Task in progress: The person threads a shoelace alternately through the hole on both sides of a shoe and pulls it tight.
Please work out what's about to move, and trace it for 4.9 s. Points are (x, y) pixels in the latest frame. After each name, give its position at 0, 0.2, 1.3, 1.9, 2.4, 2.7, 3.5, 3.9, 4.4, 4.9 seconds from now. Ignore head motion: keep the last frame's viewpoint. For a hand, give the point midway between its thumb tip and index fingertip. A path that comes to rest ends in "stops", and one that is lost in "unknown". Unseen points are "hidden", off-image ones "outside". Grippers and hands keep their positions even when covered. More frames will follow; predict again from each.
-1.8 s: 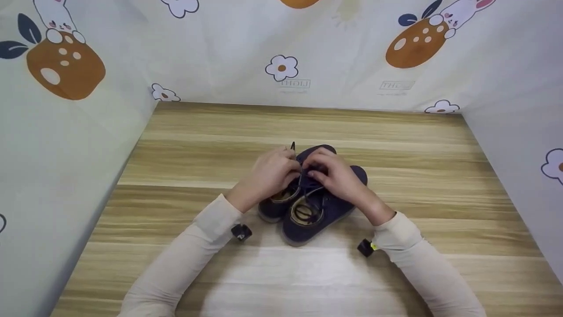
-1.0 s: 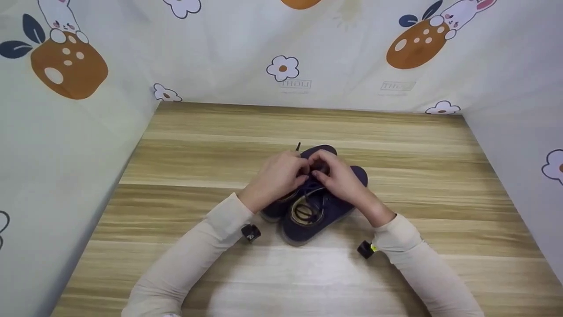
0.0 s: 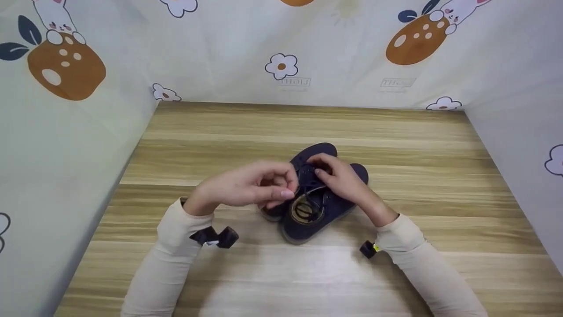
dark shoelace: (301, 178) (291, 171) (299, 174) (291, 175) (308, 164) (313, 162) (307, 142) (304, 143) (301, 154) (296, 158)
left hand: (286, 195) (283, 166) (291, 190) (274, 186) (297, 179) (298, 177) (299, 150) (299, 148) (293, 155) (288, 164)
right hand: (308, 168) (307, 168) (310, 165) (298, 189) (312, 150) (319, 145) (293, 161) (288, 172) (299, 156) (296, 161)

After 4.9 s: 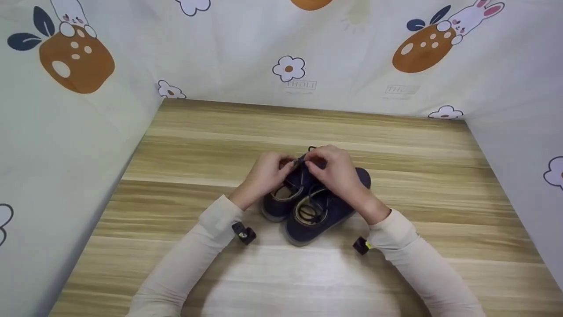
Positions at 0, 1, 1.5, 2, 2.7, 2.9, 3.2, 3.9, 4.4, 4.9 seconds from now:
dark shoelace: (302, 159) (295, 164) (290, 157) (296, 162) (306, 169) (304, 169) (299, 165) (297, 167) (295, 167) (290, 173)
left hand: (293, 165) (290, 165) (273, 131) unknown
right hand: (302, 163) (295, 163) (315, 160) (316, 164) stops

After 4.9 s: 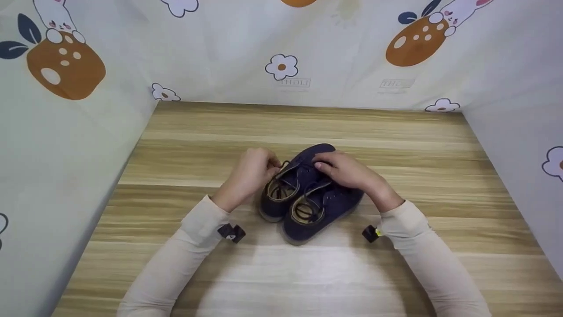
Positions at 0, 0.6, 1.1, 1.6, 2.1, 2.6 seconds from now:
dark shoelace: (284, 173) (288, 179) (306, 168) stops
dark shoelace: (309, 204) (309, 204) (309, 204) (309, 204) (317, 197) (318, 190)
left hand: (277, 171) (285, 179) (301, 191) (304, 187) (305, 194) (309, 200)
right hand: (311, 165) (328, 149) (332, 177) (326, 199) (322, 181) (321, 172)

